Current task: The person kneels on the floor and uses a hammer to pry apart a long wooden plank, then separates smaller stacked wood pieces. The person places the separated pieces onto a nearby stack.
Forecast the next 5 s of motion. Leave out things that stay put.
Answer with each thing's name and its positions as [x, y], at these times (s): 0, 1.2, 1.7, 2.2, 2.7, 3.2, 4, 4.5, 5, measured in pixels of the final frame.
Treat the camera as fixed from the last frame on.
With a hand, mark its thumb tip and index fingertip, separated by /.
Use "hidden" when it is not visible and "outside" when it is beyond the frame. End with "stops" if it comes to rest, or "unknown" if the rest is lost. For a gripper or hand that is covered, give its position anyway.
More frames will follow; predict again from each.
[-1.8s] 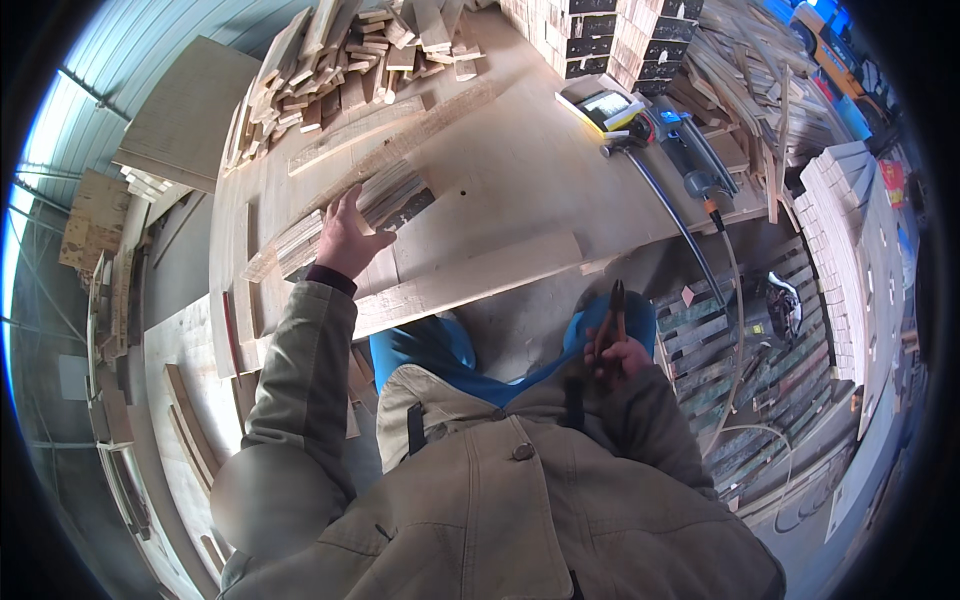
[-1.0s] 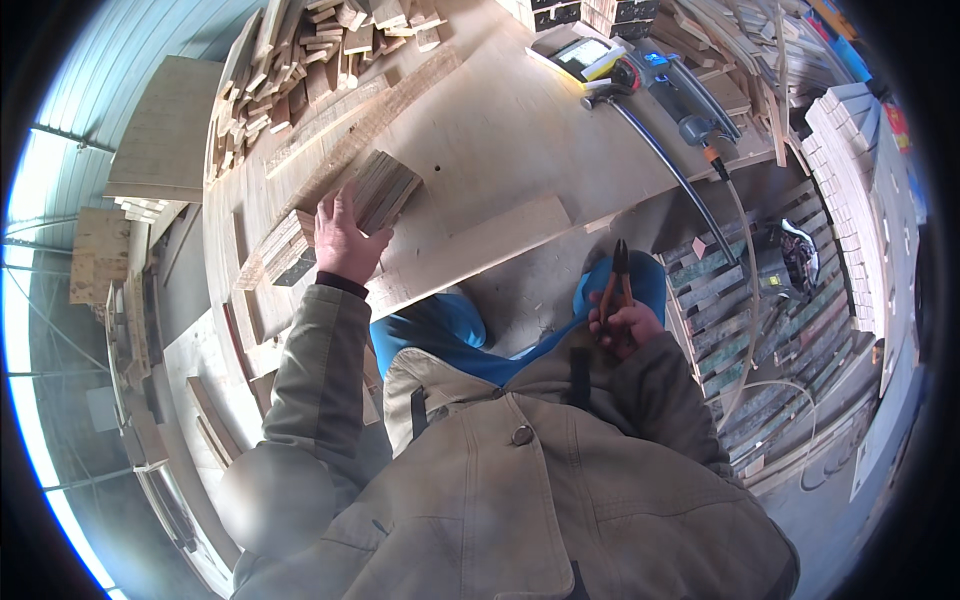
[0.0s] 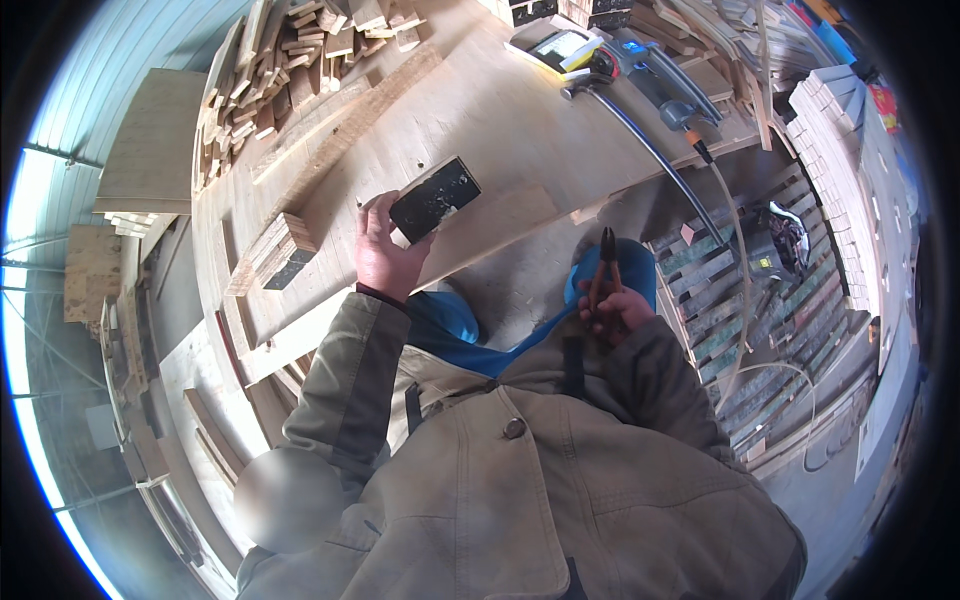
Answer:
layered plywood block with black face: [434, 201] [473, 212] [475, 210] [476, 210] [477, 209] [476, 209] [485, 200] [490, 198] [492, 197]
orange-handled pliers: [606, 270] [545, 297] [541, 279] [541, 277] [538, 275] [538, 277] [535, 281] [526, 295] [523, 297]
left hand: [430, 236]/[397, 193] [471, 255]/[430, 190] [472, 253]/[435, 190] [475, 253]/[434, 190] [476, 255]/[435, 190] [475, 256]/[437, 190] [511, 201]/[474, 158] [512, 201]/[479, 159] [520, 215]/[479, 156]
right hand: [604, 307]/[585, 287] [563, 340]/[553, 326] [565, 318]/[560, 302] [567, 315]/[566, 302] [557, 319]/[560, 309] [550, 323]/[555, 315] [534, 323]/[550, 321] [512, 334]/[525, 338] [505, 335]/[518, 340]

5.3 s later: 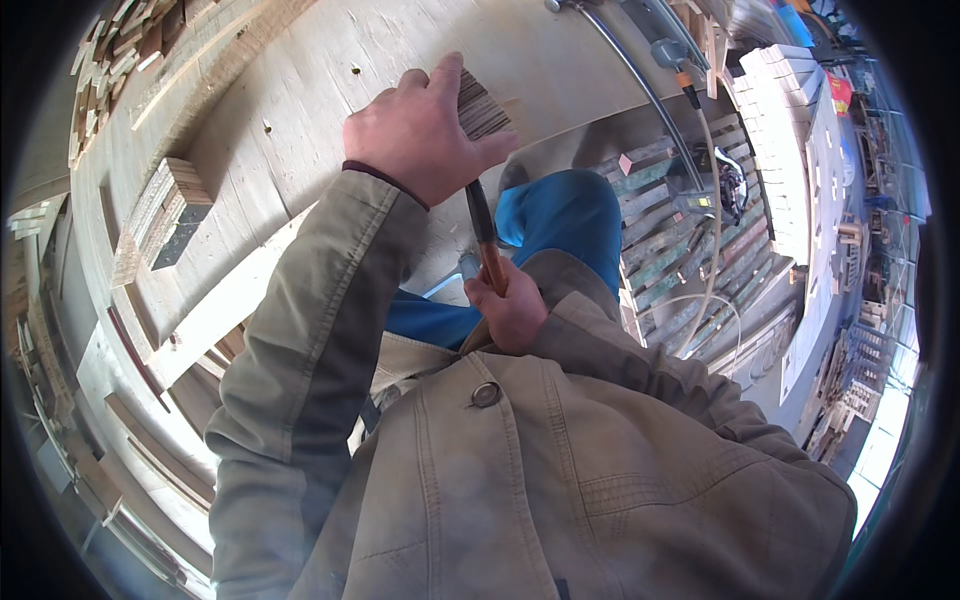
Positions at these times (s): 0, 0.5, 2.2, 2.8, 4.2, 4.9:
orange-handled pliers: [486, 240] [473, 233] [478, 227] [475, 223] [446, 216] [463, 208]
right hand: [464, 284]/[476, 289] [444, 284]/[453, 285] [463, 284]/[465, 279] [459, 285]/[457, 254] [391, 243]/[398, 241] [418, 265]/[427, 237]

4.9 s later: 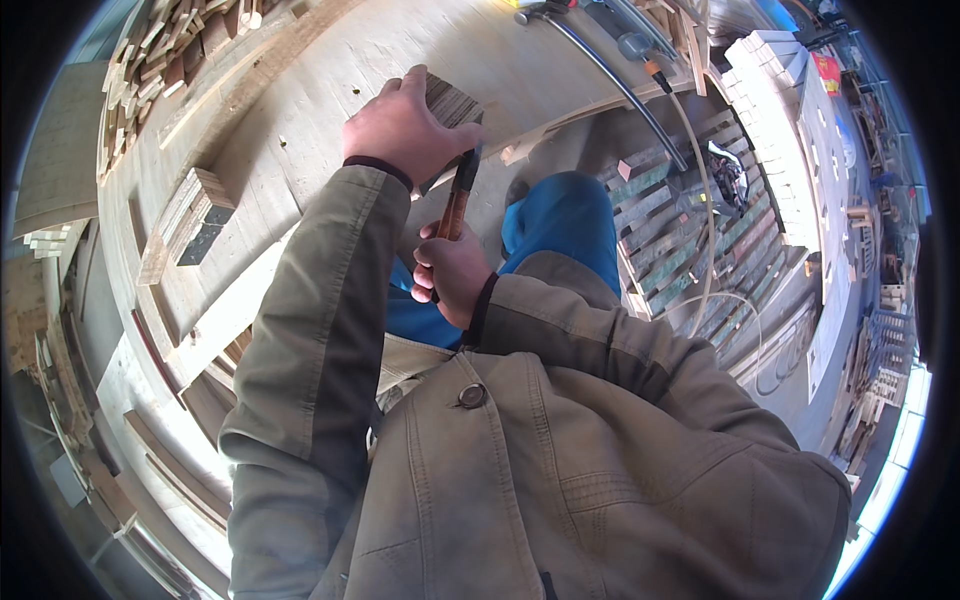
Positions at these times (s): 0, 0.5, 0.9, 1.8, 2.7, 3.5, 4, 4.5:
layered plywood block with black face: [446, 112] [444, 116] [440, 117] [435, 119] outside hidden hidden hidden
orange-handled pliers: [456, 202] [493, 208] [497, 219] [525, 206] [536, 205] [551, 209] stops
left hand: [471, 133]/[417, 72] [467, 134]/[417, 74] [464, 135]/[416, 71] [463, 146]/[414, 77] outside unknown
right hand: [417, 255]/[426, 232] [474, 264]/[471, 245] [510, 262]/[498, 236] [518, 246]/[513, 222] [532, 244]/[522, 221] [554, 248]/[535, 222] stops

